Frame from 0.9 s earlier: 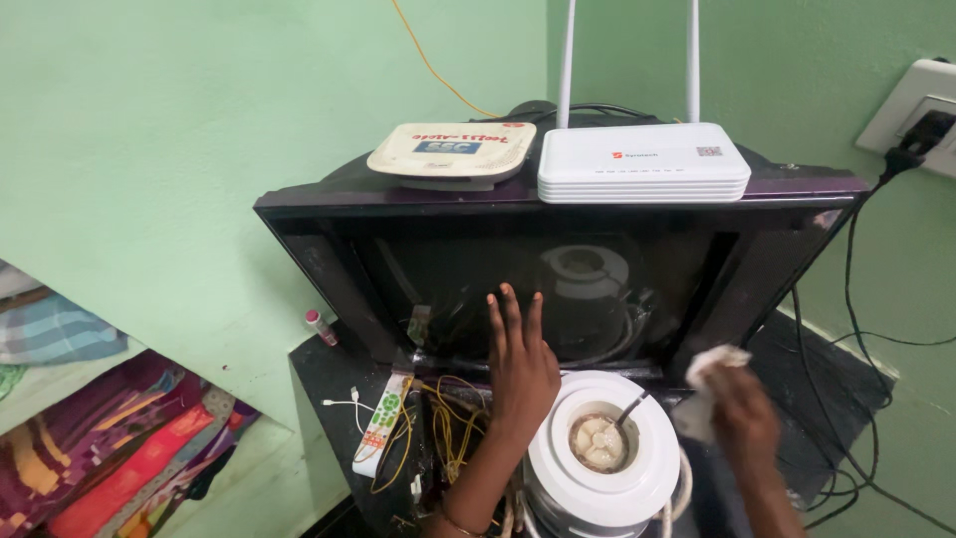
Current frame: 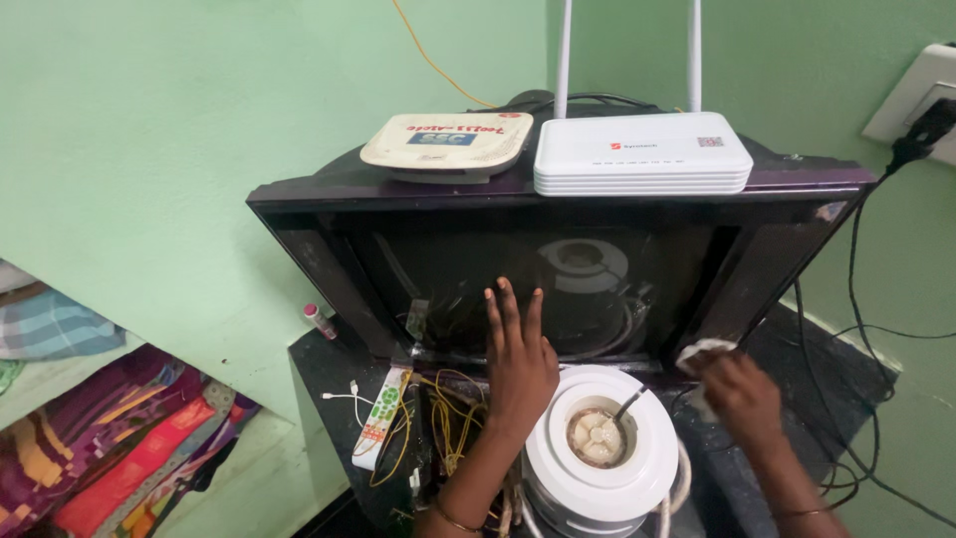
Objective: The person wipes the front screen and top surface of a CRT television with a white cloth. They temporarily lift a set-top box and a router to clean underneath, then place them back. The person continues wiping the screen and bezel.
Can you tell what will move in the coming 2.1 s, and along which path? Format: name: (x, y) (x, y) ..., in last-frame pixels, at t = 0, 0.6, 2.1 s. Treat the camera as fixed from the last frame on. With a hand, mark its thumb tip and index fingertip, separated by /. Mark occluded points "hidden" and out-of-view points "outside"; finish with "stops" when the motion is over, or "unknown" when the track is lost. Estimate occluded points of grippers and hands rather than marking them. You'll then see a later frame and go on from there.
white cloth: (704, 359) (827, 273) (578, 319)
left hand: (541, 340)/(532, 288) (540, 341)/(536, 291) (551, 389)/(569, 369)
right hand: (711, 381)/(694, 358) (834, 281)/(836, 264) (612, 333)/(566, 326)

